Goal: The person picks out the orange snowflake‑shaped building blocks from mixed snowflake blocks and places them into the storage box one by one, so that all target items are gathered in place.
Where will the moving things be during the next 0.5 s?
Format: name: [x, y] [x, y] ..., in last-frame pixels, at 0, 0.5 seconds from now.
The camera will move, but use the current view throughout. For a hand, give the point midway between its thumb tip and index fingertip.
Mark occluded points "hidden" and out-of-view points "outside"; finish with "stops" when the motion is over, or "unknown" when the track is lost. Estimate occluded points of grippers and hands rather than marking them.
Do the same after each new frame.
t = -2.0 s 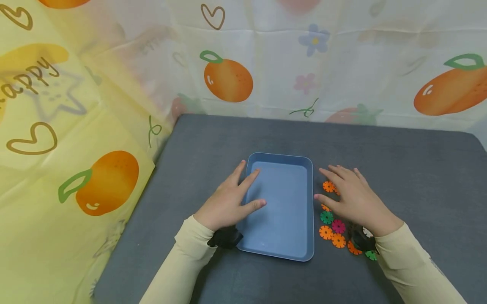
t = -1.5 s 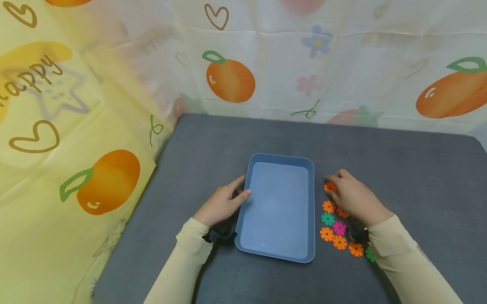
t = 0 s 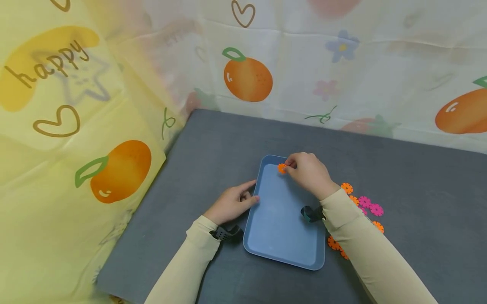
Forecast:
orange snowflake block: [282, 169] [269, 169]
right hand: [281, 168] [269, 170]

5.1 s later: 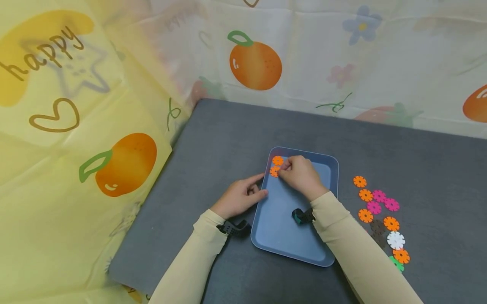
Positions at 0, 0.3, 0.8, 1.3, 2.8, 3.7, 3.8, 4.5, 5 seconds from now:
orange snowflake block: [360, 182] [360, 182] [360, 182] [360, 182] [352, 183] [319, 165] [313, 166] [279, 176] [272, 182]
right hand: [277, 172] [276, 172] [277, 170] [301, 168] [349, 182] [319, 167] [313, 167] [279, 176] [274, 182]

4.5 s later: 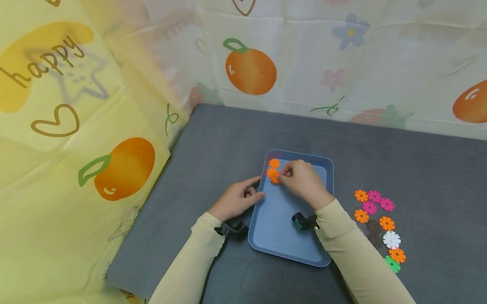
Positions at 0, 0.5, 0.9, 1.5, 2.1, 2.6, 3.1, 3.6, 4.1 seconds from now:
orange snowflake block: [361, 196] [361, 196] [361, 196] [361, 196] [361, 196] [361, 195] [361, 195] [350, 196] [340, 179]
right hand: [275, 178] [270, 184] [271, 184] [272, 183] [288, 181] [338, 186] [357, 196] [349, 194] [339, 178]

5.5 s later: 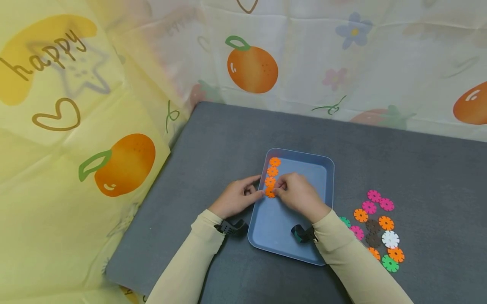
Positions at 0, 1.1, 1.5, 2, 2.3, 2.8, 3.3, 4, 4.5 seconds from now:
orange snowflake block: [342, 237] [342, 237] [342, 237] [342, 237] [342, 237] [342, 237] [341, 236] [338, 236] [340, 207]
right hand: [270, 191] [270, 192] [272, 192] [283, 192] [301, 197] [329, 219] [339, 241] [337, 236] [339, 210]

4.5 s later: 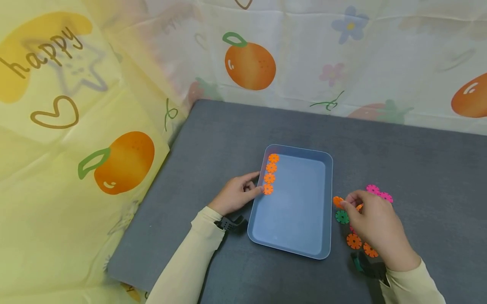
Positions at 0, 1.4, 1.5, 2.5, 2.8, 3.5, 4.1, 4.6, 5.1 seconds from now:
orange snowflake block: [339, 202] [267, 202] stops
orange snowflake block: [360, 209] [360, 209] [360, 209] [360, 209] [360, 209] [359, 209] [360, 211] [351, 197] [324, 190]
right hand: [337, 205] [268, 200] [268, 200] [274, 200] [294, 196] [352, 206] [354, 209] [349, 197] [324, 192]

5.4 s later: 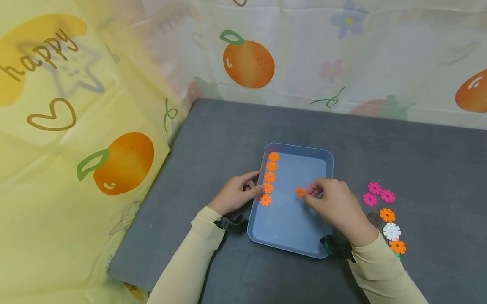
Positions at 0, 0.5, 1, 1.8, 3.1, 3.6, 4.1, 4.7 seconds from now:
orange snowflake block: [301, 193] [276, 205] [266, 214] stops
orange snowflake block: [356, 239] [356, 239] [356, 239] [356, 239] [356, 239] [355, 238] [352, 239] [342, 231]
right hand: [302, 196] [277, 206] [270, 214] [270, 212] [327, 222] [350, 237] [348, 242] [341, 233]

